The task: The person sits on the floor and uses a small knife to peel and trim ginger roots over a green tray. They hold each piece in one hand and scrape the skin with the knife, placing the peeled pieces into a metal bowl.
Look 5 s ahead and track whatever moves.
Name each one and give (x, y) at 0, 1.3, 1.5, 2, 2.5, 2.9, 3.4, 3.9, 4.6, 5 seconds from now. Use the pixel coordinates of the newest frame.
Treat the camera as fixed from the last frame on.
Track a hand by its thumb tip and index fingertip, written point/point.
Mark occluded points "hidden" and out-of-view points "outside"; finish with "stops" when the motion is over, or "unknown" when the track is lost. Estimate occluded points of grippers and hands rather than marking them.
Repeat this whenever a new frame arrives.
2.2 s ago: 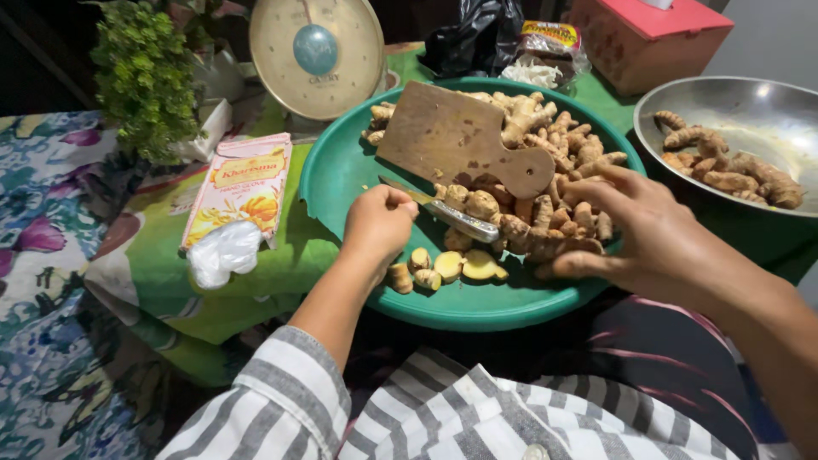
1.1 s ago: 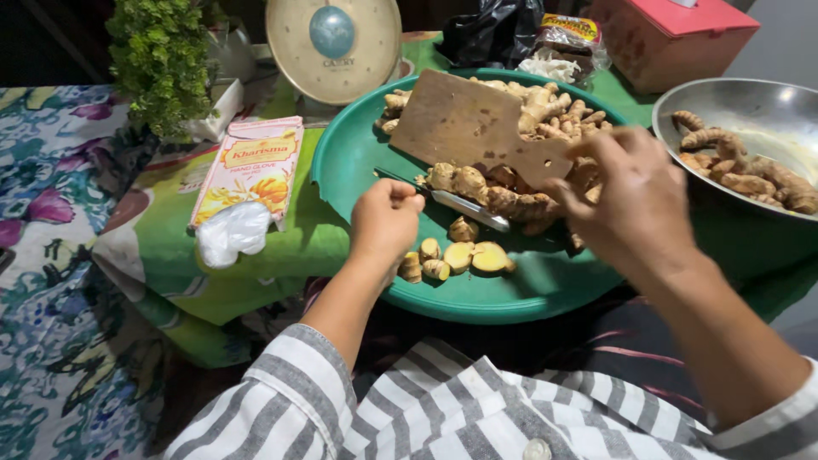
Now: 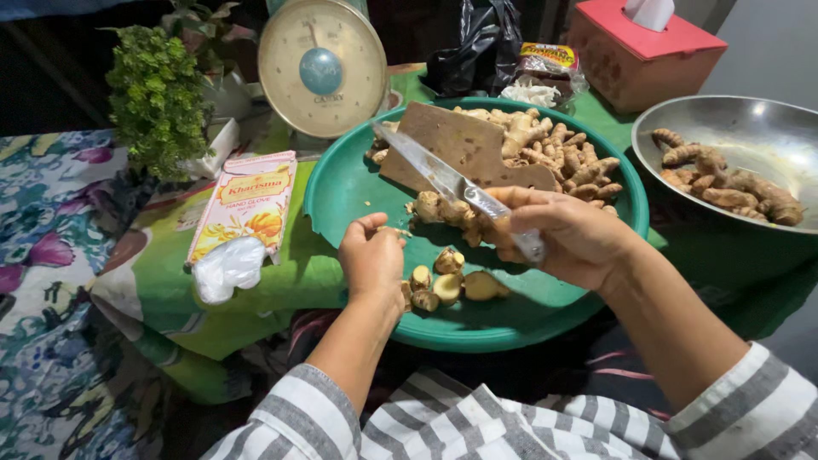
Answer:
small steel knife: (460, 188) (451, 173) (489, 169) (557, 169) (512, 225) (476, 212) (464, 149) (516, 204) (500, 299) (500, 296)
wooden cutting board: (460, 151) (335, 252) (322, 247) (329, 246) (342, 237) stops
small cut ginger piece: (389, 233) hidden hidden hidden (400, 247) (408, 250) (409, 242) (421, 240) (443, 228) (445, 231)
left hand: (392, 232)/(387, 217) (320, 232)/(313, 236) (303, 231)/(304, 232) (285, 203)/(283, 212) (423, 238)/(415, 231) (426, 243)/(420, 231) (424, 244)/(417, 231) (426, 238)/(418, 226) (435, 235)/(435, 219) (436, 239)/(438, 220)
right hand: (499, 219)/(475, 203) (445, 230)/(446, 222) (484, 223)/(484, 214) (535, 209)/(539, 203) (502, 237)/(494, 231) (484, 239)/(485, 202) (443, 157)/(450, 161) (528, 168)/(492, 184) (476, 268)/(470, 236) (478, 261)/(465, 232)

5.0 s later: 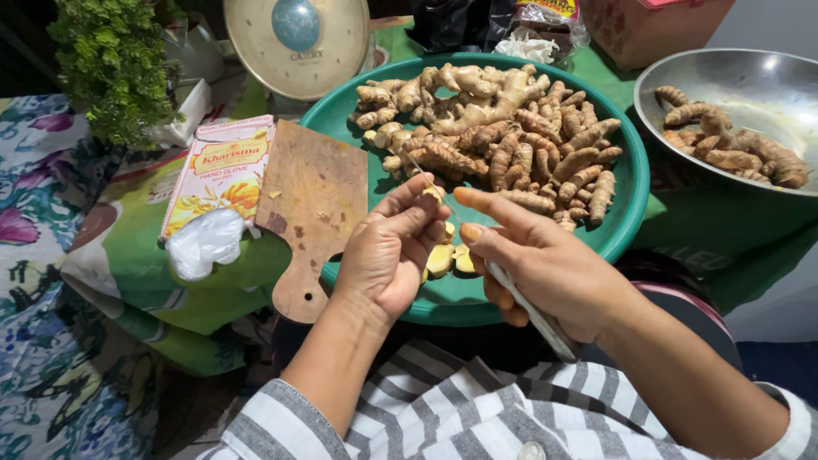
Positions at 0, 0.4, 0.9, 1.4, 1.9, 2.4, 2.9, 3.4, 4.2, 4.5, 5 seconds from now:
small steel knife: (492, 268) (488, 255) (485, 252) (485, 252) (475, 252) (500, 240) (476, 240) (487, 248) (501, 252) (489, 247) (492, 245)
right hand: (468, 227)/(454, 195) (470, 232)/(444, 196) (466, 224)/(440, 199) (466, 222)/(446, 201) (452, 223)/(434, 205) (484, 198)/(470, 222) (460, 226)/(447, 199) (464, 227)/(450, 203) (482, 226)/(471, 215) (465, 223)/(450, 198) (477, 221)/(452, 195)

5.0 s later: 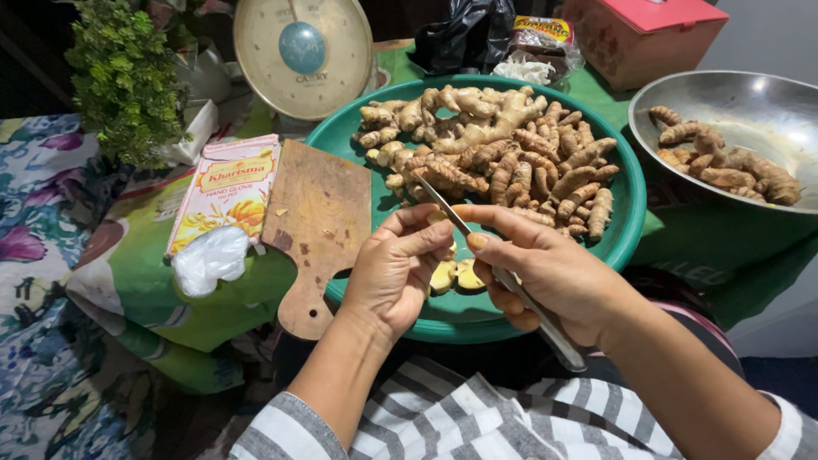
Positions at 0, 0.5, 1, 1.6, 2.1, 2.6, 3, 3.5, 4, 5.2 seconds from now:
small steel knife: (492, 266) (500, 262) (494, 270) (529, 244) (532, 240) (532, 237) (534, 234) stops
small cut ginger piece: (438, 218) (442, 219) (449, 228) (421, 213) (400, 223) (397, 227) stops
long brown turmeric root: (451, 175) (451, 175) (451, 175) (451, 175) (451, 175) (451, 175) (451, 175) (453, 157) (414, 84) hidden
left hand: (437, 225)/(430, 209) (424, 209)/(432, 212) (433, 214)/(443, 219) (413, 204)/(410, 196) (399, 225)/(391, 215) (400, 229)/(395, 215) (450, 199)/(418, 122) (437, 160)/(441, 127) (413, 100)/(395, 71) (454, 192)/(440, 144)
right hand: (477, 243)/(453, 218) (491, 240)/(465, 217) (481, 245)/(454, 217) (519, 192)/(506, 226) (532, 198)/(518, 221) (533, 198)/(519, 206) stops

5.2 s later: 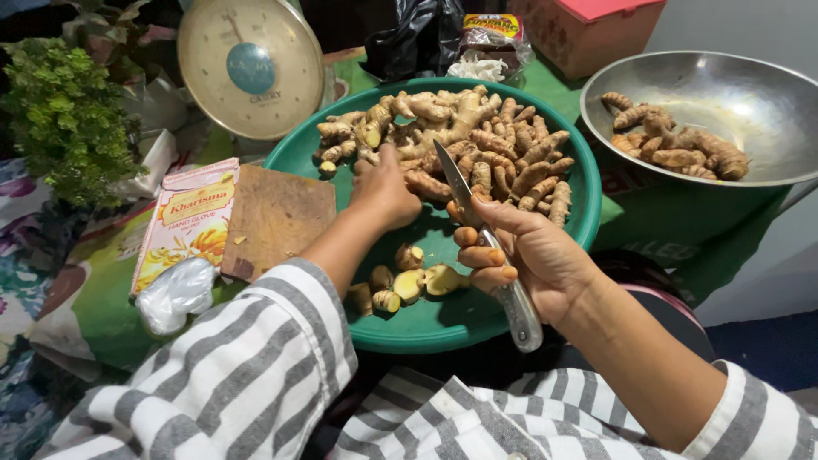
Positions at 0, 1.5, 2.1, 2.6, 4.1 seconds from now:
small steel knife: (483, 236) (499, 220) (519, 211) (521, 210) (513, 209)
small pale ginger knob: (335, 130) (335, 130) (335, 130) (339, 127) (434, 168)
left hand: (411, 201)/(392, 154) (448, 184)/(454, 161) (482, 120)/(483, 108) (349, 170)/(343, 152) (447, 198)/(426, 173)
right hand: (481, 199)/(466, 214) (508, 180)/(483, 198) (531, 175)/(493, 183) (533, 173)/(495, 182) (526, 169)/(513, 205)

